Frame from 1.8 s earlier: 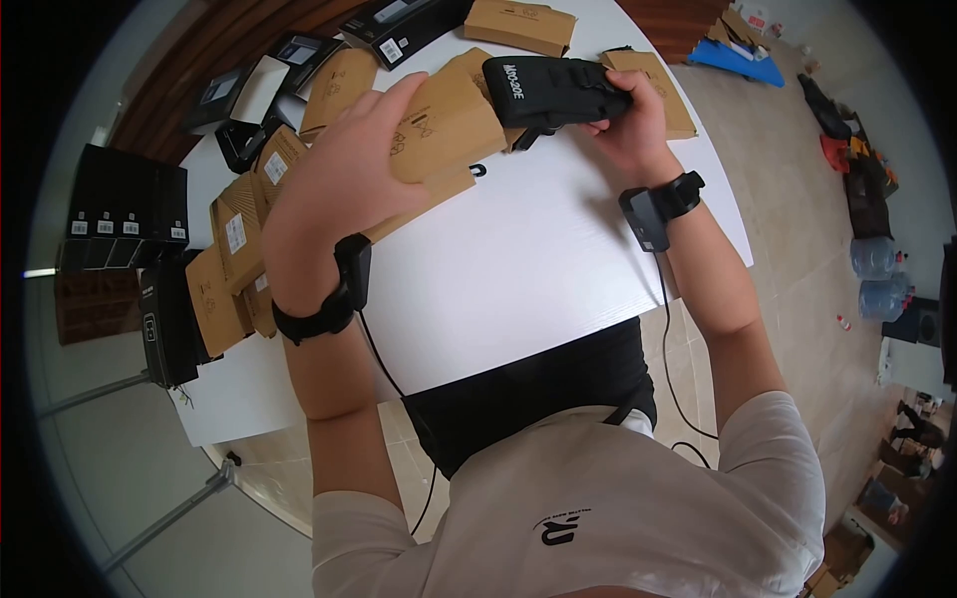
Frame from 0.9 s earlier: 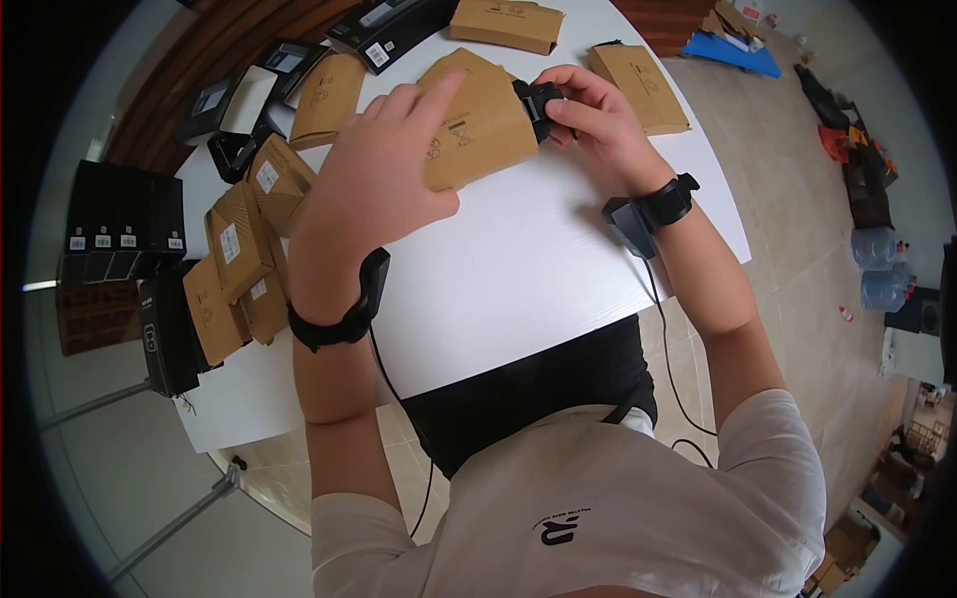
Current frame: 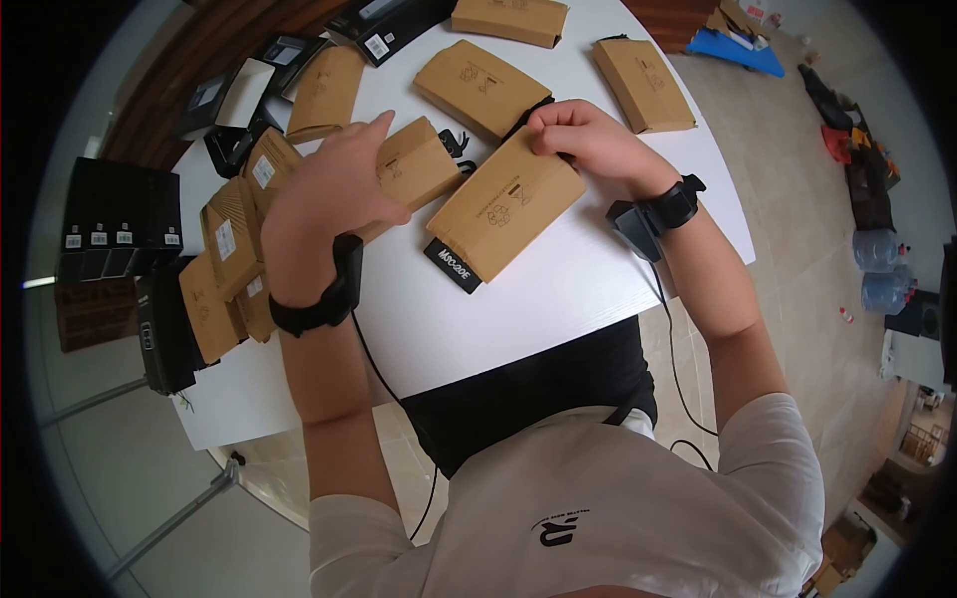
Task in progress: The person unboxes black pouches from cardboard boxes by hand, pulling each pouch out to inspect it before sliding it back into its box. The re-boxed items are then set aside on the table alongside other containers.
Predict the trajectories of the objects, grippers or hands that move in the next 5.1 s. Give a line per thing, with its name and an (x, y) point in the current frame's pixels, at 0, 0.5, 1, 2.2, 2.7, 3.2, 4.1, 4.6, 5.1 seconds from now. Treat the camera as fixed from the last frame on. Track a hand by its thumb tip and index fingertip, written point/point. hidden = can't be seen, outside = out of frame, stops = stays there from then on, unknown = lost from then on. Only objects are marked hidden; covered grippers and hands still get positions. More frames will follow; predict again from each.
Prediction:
brown cardboard sleeve box: (407, 172) (410, 157) (465, 139) (454, 116) (452, 124) (415, 124) (437, 130) (436, 134) (452, 154)
black pouch with white logo: (450, 144) (449, 133) (521, 124) (529, 100) (530, 106) (545, 77) (538, 87) (521, 101) (519, 138)
left hand: (396, 210)/(386, 110) (396, 201)/(399, 114) (455, 180)/(469, 72) (451, 158)/(460, 53) (449, 160)/(461, 60) (424, 161)/(423, 59) (445, 177)/(436, 63) (455, 174)/(453, 65) (463, 193)/(476, 84)
right hand: (534, 139)/(539, 149) (521, 148)/(530, 164) (528, 109)/(527, 116) (568, 84)/(559, 86) (536, 107)/(522, 82) (607, 59)/(596, 67) (602, 66)/(576, 54) (553, 92)/(536, 66) (520, 140)/(505, 109)

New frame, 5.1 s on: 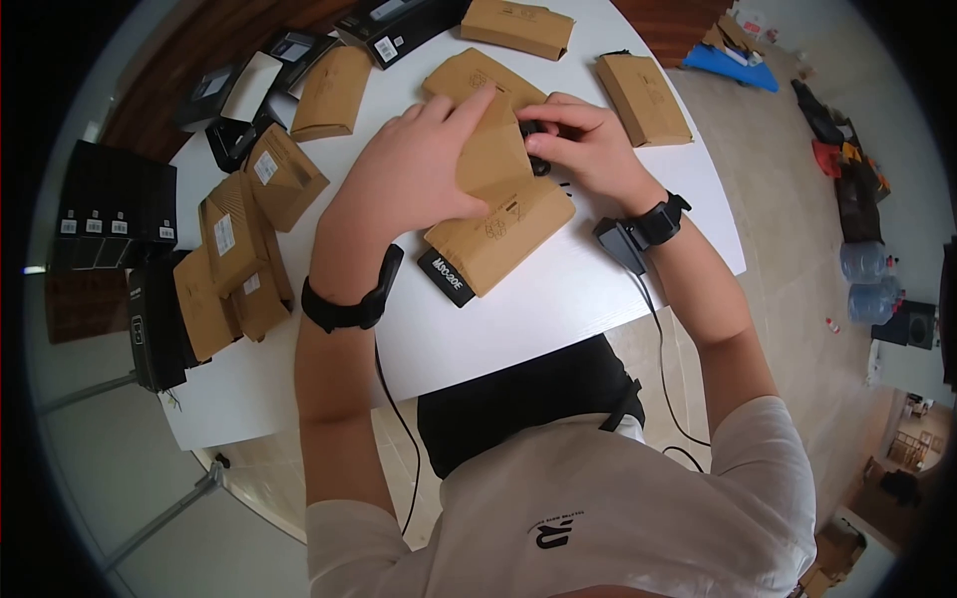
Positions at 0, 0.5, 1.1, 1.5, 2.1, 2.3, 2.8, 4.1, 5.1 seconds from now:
brown cardboard sleeve box: (478, 157) (403, 153) (431, 146) (414, 173) stops
black pouch with white logo: (534, 147) (440, 132) (456, 134) (447, 136) stops
brown cardboard sleeve box: (478, 79) (478, 79) (489, 87) (481, 84) (500, 90) (510, 87) (503, 116) (434, 100) (462, 120)
plain black pouch: hidden (534, 131) (539, 109) (533, 107) (566, 110) (582, 114) (548, 111) (576, 103) (548, 107)
left hand: (468, 198)/(487, 92) (398, 198)/(385, 115) (422, 185)/(431, 126) (443, 143)/(418, 83) (452, 154)/(431, 83) (462, 145)/(450, 45) (460, 162)/(472, 78) (413, 166)/(405, 65) (436, 181)/(436, 79)
right hand: (526, 149)/(513, 118) (549, 100)/(568, 133) (537, 122)/(549, 123) (535, 125)/(539, 100) (553, 97)/(550, 98) (568, 90)/(565, 97) (542, 121)/(542, 87) (607, 66)/(586, 67) (569, 77)/(551, 77)

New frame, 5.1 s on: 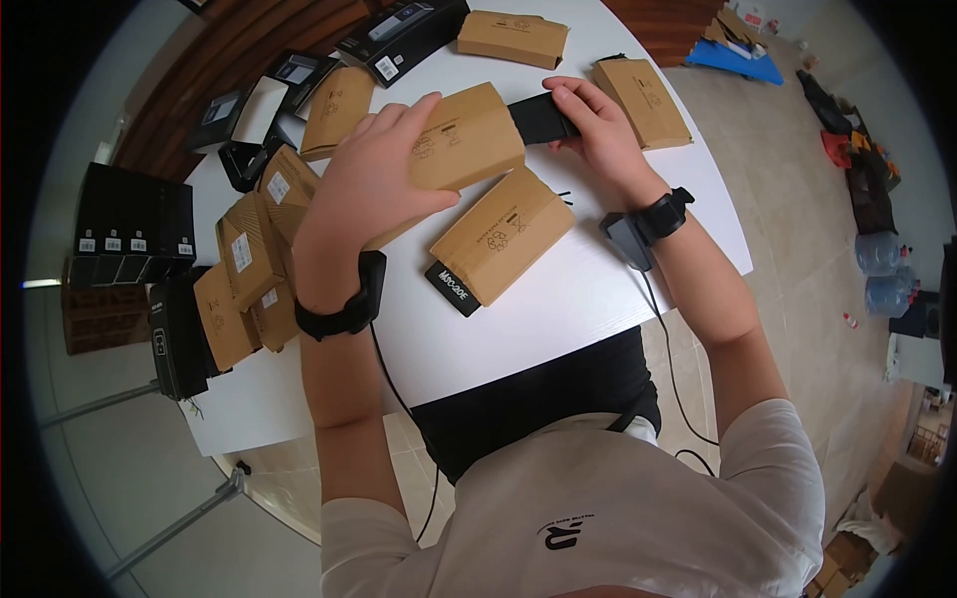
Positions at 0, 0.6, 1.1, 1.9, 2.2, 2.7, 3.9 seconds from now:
brown cardboard sleeve box: (501, 236) (501, 236) (501, 236) (512, 233) (525, 231) (459, 162) (452, 158)
black pouch with white logo: (452, 289) (452, 289) (452, 289) hidden hidden hidden (519, 137)
brown cardboard sleeve box: (452, 142) (478, 130) (479, 132) (496, 112) (483, 120) (472, 108) (472, 108)
left hand: (438, 197)/(432, 99) (469, 184)/(462, 91) (474, 193)/(470, 97) (501, 264)/(494, 169) (492, 278)/(507, 188) (426, 209)/(437, 111) (418, 203)/(439, 104)
right hand: (560, 88)/(544, 88) (546, 117)/(537, 97) (539, 113)/(534, 120) (555, 95)/(553, 120) (545, 110)/(562, 142) (545, 117)/(535, 138) (539, 128)/(535, 120)

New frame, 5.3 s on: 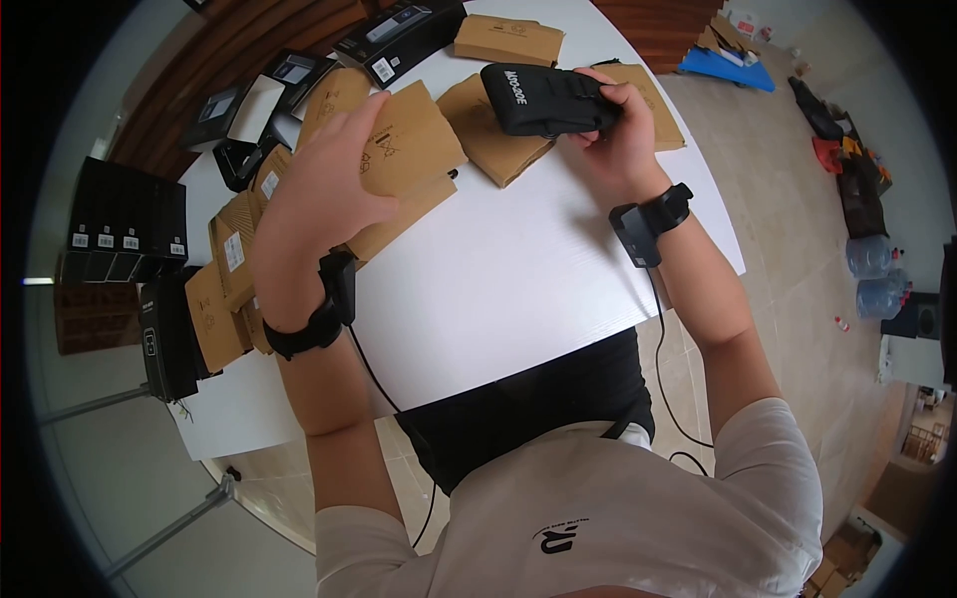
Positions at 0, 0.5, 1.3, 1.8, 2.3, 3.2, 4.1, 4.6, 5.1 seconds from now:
brown cardboard sleeve box: (401, 147) (425, 153) (486, 162) (499, 243) (509, 269) (457, 224) stops
black pouch with white logo: (550, 100) (541, 112) (547, 142) (563, 220) (560, 258) (518, 193) stops
brown cardboard sleeve box: (404, 217) (404, 217) (404, 217) (404, 217) (404, 217) (383, 195) (398, 215) stops
brown cardboard sleeve box: (493, 135) (493, 135) (493, 135) (493, 135) (493, 135) (404, 101) (342, 134) (311, 163) (336, 145)
left hand: (379, 200)/(378, 99) (404, 207)/(408, 104) (452, 208)/(475, 107) (480, 294)/(489, 186) (487, 305)/(502, 226) (379, 179)/(375, 143) (383, 201)/(328, 130) (398, 203)/(352, 134) (391, 196)/(348, 133)
right hand: (605, 86)/(570, 75) (594, 92)/(567, 78) (543, 146)/(510, 99) (552, 125)/(518, 149) (563, 92)/(565, 99) (538, 134)/(532, 108) (475, 71)/(462, 62) (454, 105)/(447, 107) (440, 140)/(418, 112)

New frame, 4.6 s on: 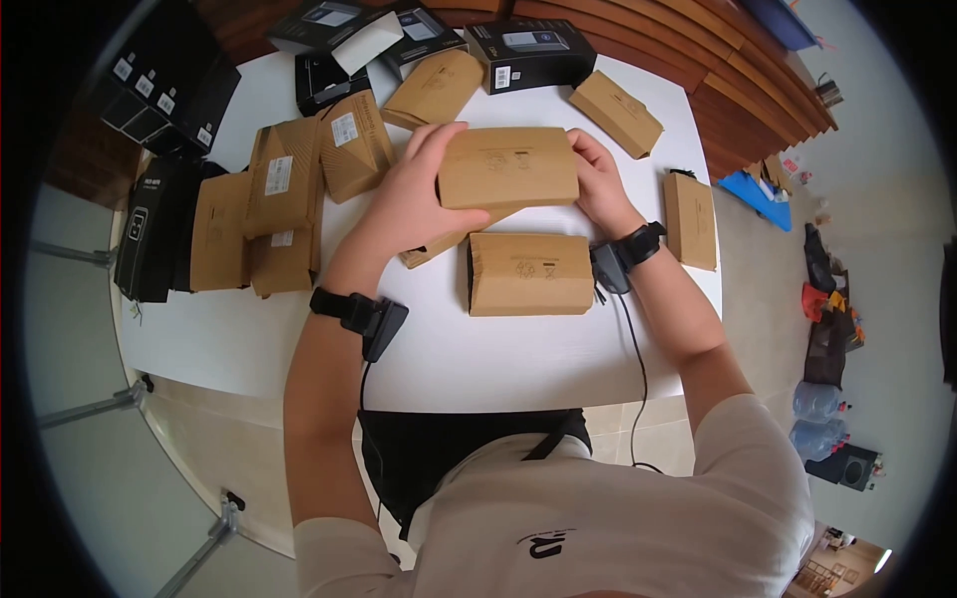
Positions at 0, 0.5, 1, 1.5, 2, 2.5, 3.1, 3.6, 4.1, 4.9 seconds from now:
brown cardboard sleeve box: (453, 233) (453, 233) (453, 233) (453, 233) (453, 233) (453, 233) (453, 233) (453, 233) (453, 233) (473, 221)
brown cardboard sleeve box: (507, 167) (509, 164) (507, 159) (499, 154) (493, 149) (493, 145) (496, 148) (495, 150) (503, 155) (538, 134)
plain black pouch: hidden hidden (570, 166) (571, 153) (585, 136) (589, 137) (558, 148) (566, 153) hidden hidden
left hand: (478, 217)/(468, 129) (473, 207)/(464, 125) (468, 203)/(458, 122) (465, 196)/(451, 117) (461, 192)/(442, 116) (467, 187)/(440, 117) (473, 191)/(445, 112) (472, 193)/(446, 118) (474, 197)/(450, 118) (476, 249)/(490, 175)
right hand: (562, 153)/(555, 151) (538, 178)/(528, 141) (568, 150)/(564, 148) (583, 133)/(570, 128) (612, 120)/(594, 114) (621, 120)/(604, 114) (568, 140)/(553, 132) (568, 147)/(561, 128) (567, 146)/(552, 144) (578, 135)/(579, 138)

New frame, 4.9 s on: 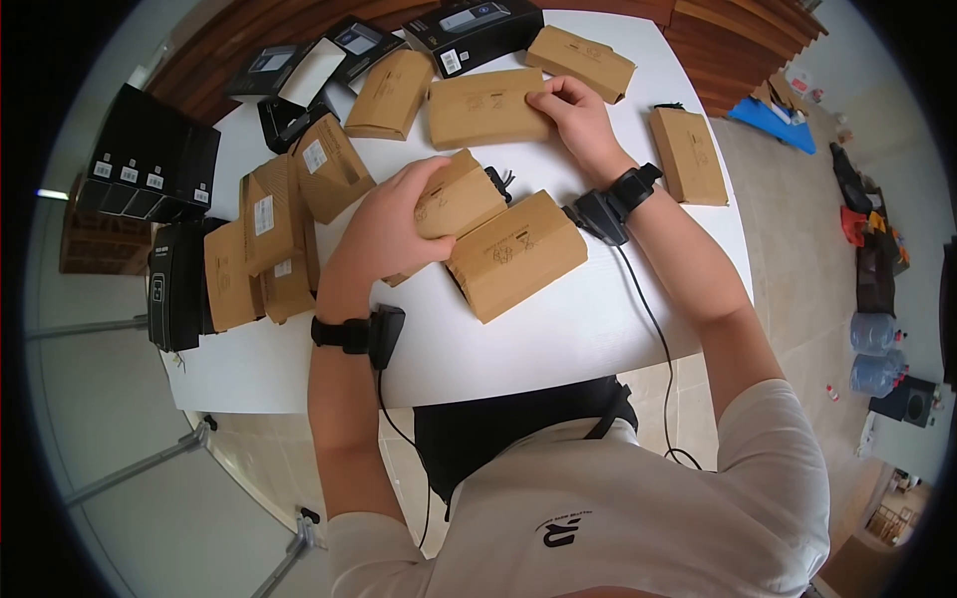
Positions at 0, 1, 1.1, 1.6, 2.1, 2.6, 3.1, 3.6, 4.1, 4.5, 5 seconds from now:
brown cardboard sleeve box: (446, 209) (459, 218) (462, 217) (465, 197) (471, 196) (472, 191) (473, 182) (475, 183) (476, 183) (477, 190) (456, 181)
black pouch with white logo: (498, 182) (525, 192) (526, 191) (534, 175) (535, 182) (536, 166) (533, 154) (533, 158) (552, 137) (566, 141) (575, 138)
brown cardboard sleeve box: (489, 108) (462, 121) stops
left hand: (448, 237)/(445, 162) (466, 249)/(469, 171) (467, 249)/(470, 172) (460, 246)/(458, 160) (461, 243)/(457, 160) (460, 236)/(456, 160) (462, 228)/(452, 151) (461, 231)/(454, 157) (466, 233)/(449, 157) (466, 235)/(449, 157) (441, 234)/(435, 147)
right hand: (534, 96)/(537, 99) (528, 194)/(514, 174) (531, 197)/(517, 180) (535, 178)/(525, 166) (533, 177)/(524, 170) (552, 160)/(537, 145) (545, 160)/(531, 137) (548, 167)/(536, 143) (585, 132)/(562, 114) (583, 126)/(566, 111) (623, 113)/(612, 111)

